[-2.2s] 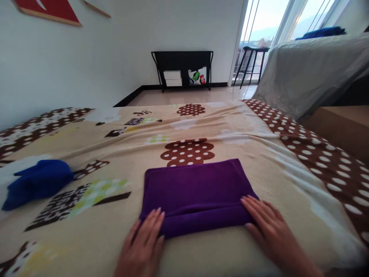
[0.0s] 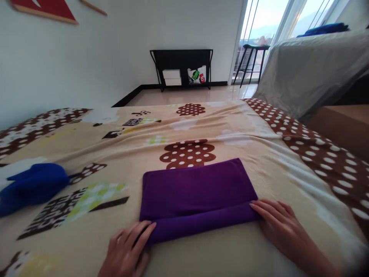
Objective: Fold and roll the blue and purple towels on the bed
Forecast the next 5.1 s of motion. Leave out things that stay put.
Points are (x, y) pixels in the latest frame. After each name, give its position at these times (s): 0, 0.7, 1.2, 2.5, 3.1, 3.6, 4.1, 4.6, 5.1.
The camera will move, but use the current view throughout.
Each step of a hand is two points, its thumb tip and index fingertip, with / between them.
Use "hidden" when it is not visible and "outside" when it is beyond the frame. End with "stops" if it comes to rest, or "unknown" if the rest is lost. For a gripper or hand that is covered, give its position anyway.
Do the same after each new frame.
purple towel: (197, 199) (195, 210) (196, 210) (197, 208) (197, 204) (192, 196) (194, 191) (205, 161) (240, 187)
left hand: (141, 246)/(156, 227) (183, 244)/(196, 222) (184, 252)/(195, 230) (160, 235)/(161, 207) (141, 225)/(158, 207) (168, 216)/(173, 193) (152, 207)/(158, 192) (172, 205)/(177, 187) (237, 260)/(234, 242)
right hand: (267, 224)/(253, 210) (228, 240)/(210, 222) (233, 241)/(220, 221) (245, 214)/(239, 189) (251, 205)/(235, 195) (232, 203)/(220, 185) (238, 198)/(229, 179) (323, 132)/(266, 102) unknown

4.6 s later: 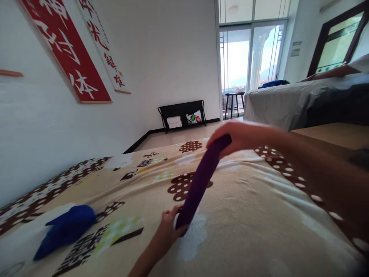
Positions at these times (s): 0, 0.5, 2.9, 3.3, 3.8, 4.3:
purple towel: (200, 182) (218, 192) (257, 161) stops
blue towel: (66, 229) (66, 229) (186, 206) (214, 219) (213, 224) (208, 213)
left hand: (182, 224)/(184, 208) (233, 260)/(230, 246) (171, 192)/(169, 191) (200, 221)/(197, 208) (183, 201)/(178, 209) (196, 214)/(199, 203)
right hand: (218, 159)/(208, 151) (217, 181)/(196, 159) (234, 194)/(229, 186) (216, 236)/(207, 197) (224, 191)/(219, 194) (218, 199)/(220, 198)

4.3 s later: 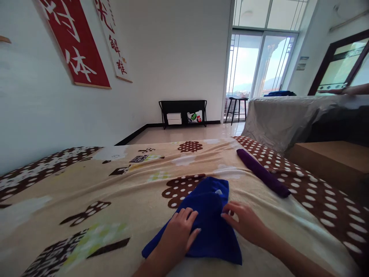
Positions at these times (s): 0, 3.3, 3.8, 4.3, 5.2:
blue towel: (202, 222) (186, 220) (189, 235) (194, 247) (194, 247)
right hand: (223, 214)/(223, 212) (298, 223)/(306, 230) (328, 260)/(335, 267) (254, 234)/(250, 216) (248, 191)/(244, 182)

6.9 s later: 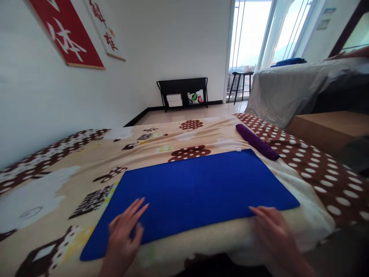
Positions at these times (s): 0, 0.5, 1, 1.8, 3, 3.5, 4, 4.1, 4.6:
blue towel: (193, 194) (199, 193) (199, 178) (194, 132) (191, 138) (199, 189) (202, 203) (202, 202) (202, 198)
left hand: (146, 216)/(157, 200) (194, 159)/(191, 156) (178, 130)/(177, 133) (102, 68)/(103, 67) (144, 98)/(138, 99) (151, 219)/(155, 217) unknown

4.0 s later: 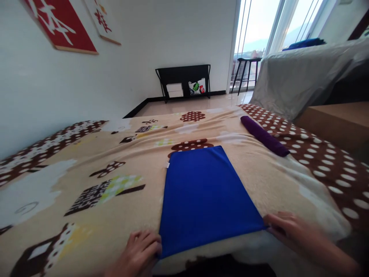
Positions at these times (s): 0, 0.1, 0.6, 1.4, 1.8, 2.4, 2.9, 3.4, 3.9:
blue towel: (203, 199) (203, 198) (203, 193) (203, 193) (203, 187) (202, 183) (202, 186) stops
right hand: (268, 228)/(269, 231) (261, 226)/(262, 225) (235, 226)/(232, 202) (218, 152)/(216, 146) (220, 147)/(220, 147) (222, 144)/(219, 144) (214, 156)/(213, 146) (209, 158)/(205, 148) (233, 181)/(227, 167)

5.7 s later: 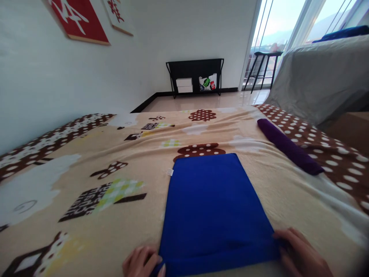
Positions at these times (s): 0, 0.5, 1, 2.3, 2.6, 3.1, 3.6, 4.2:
blue towel: (213, 212) (212, 211) (213, 210) (212, 207) (210, 201) (211, 197) (210, 196) (211, 199)
right hand: (282, 248)/(275, 235) (280, 257)/(271, 242) (273, 254)/(271, 243) (283, 251)/(275, 241) (251, 245)/(240, 234) (234, 252)/(220, 232) (229, 236)/(224, 210) (240, 211)/(237, 188)

